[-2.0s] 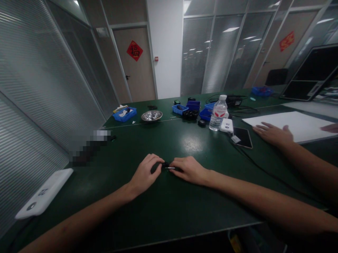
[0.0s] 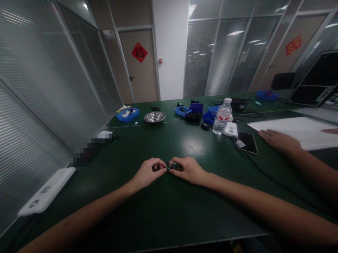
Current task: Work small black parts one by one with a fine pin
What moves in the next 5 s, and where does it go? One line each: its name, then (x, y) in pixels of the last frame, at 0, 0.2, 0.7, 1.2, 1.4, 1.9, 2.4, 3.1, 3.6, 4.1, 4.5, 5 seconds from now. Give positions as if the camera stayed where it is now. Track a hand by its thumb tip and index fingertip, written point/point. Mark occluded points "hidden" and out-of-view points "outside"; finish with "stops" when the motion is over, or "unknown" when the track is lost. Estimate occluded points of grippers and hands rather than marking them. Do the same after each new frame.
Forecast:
fine metal pin tool with black handle: (176, 165) (177, 167) (183, 172) (178, 171) stops
small black part: (165, 168) (166, 170) (169, 173) (169, 173) (169, 173) (169, 174) (169, 172) (169, 170) (168, 170) (156, 156) (120, 138) hidden
left hand: (166, 170)/(166, 168) (168, 174)/(168, 172) (168, 174)/(169, 173) (168, 174)/(168, 173) (168, 174)/(168, 173) (167, 174)/(168, 173) (168, 175)/(168, 173) (167, 172)/(167, 169) (167, 173)/(167, 169) (154, 157)/(156, 154) (122, 141)/(121, 136) (120, 140)/(118, 137)
right hand: (172, 172)/(170, 167) (173, 175)/(172, 170) (183, 172)/(182, 171) (181, 174)/(181, 175) (181, 174)/(183, 175) (180, 175)/(182, 176) (178, 174)/(180, 175) (178, 173)/(178, 173) stops

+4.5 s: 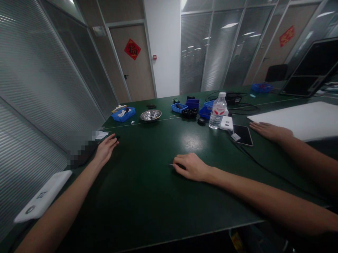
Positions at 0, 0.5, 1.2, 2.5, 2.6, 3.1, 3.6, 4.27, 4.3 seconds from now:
small black part: hidden hidden (115, 142) (164, 169) (163, 168) (164, 168) (166, 169) (138, 146) (135, 145)
left hand: (118, 140)/(117, 136) (116, 140)/(114, 137) (116, 142)/(113, 140) (167, 172)/(167, 168) (167, 171)/(166, 168) (168, 171)/(168, 168) (169, 173)/(169, 169) (140, 150)/(142, 144) (137, 149)/(139, 144)

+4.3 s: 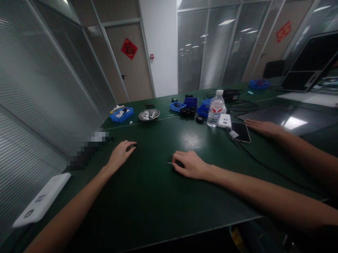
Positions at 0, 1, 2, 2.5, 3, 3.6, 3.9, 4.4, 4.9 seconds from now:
small black part: (133, 145) (108, 145) hidden hidden hidden hidden hidden hidden hidden
small black part: hidden hidden hidden hidden (113, 142) (164, 166) stops
left hand: (135, 149)/(137, 144) (112, 146)/(112, 144) (113, 146)/(112, 143) (114, 145)/(114, 146) (118, 145)/(115, 147) (160, 169)/(163, 167) (164, 173)/(166, 172) (163, 172)/(163, 173) (164, 172)/(167, 167)

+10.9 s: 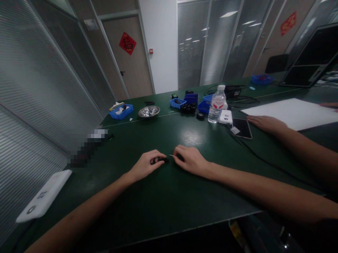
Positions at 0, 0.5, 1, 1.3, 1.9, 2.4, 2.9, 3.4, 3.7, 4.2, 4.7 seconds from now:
small black part: (162, 160) (160, 156) (111, 140) (105, 141) hidden hidden hidden hidden hidden hidden hidden
left hand: (163, 163)/(167, 158) (161, 158)/(163, 154) (115, 141)/(114, 139) (108, 142)/(106, 141) (108, 141)/(107, 140) (108, 140)/(107, 141) (106, 140)/(106, 138) (107, 141)/(109, 139) (109, 142)/(110, 140) stops

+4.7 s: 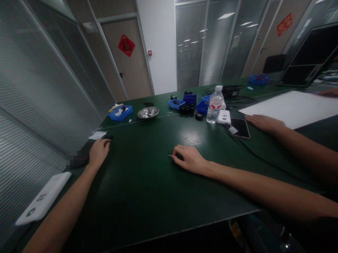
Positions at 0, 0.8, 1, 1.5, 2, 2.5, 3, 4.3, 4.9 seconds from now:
fine metal pin tool with black handle: (174, 155) (174, 155) (174, 155) (186, 138) (196, 132) (173, 154) (173, 161) (168, 164) (169, 159)
small black part: hidden hidden hidden (109, 142) (109, 142) (153, 155) (161, 163) stops
left hand: (110, 143)/(110, 141) (109, 143)/(110, 141) (110, 143)/(111, 141) (110, 143)/(111, 142) (111, 143)/(112, 141) (153, 158)/(155, 155) (164, 168)/(167, 163) (162, 169)/(166, 165) (164, 171)/(168, 158)
right hand: (174, 158)/(175, 157) (174, 158)/(175, 158) (174, 158)/(175, 158) (185, 141)/(186, 142) (194, 131)/(195, 131) (174, 157)/(173, 156) (174, 163)/(175, 162) (170, 167)/(170, 166) (172, 161)/(172, 160)

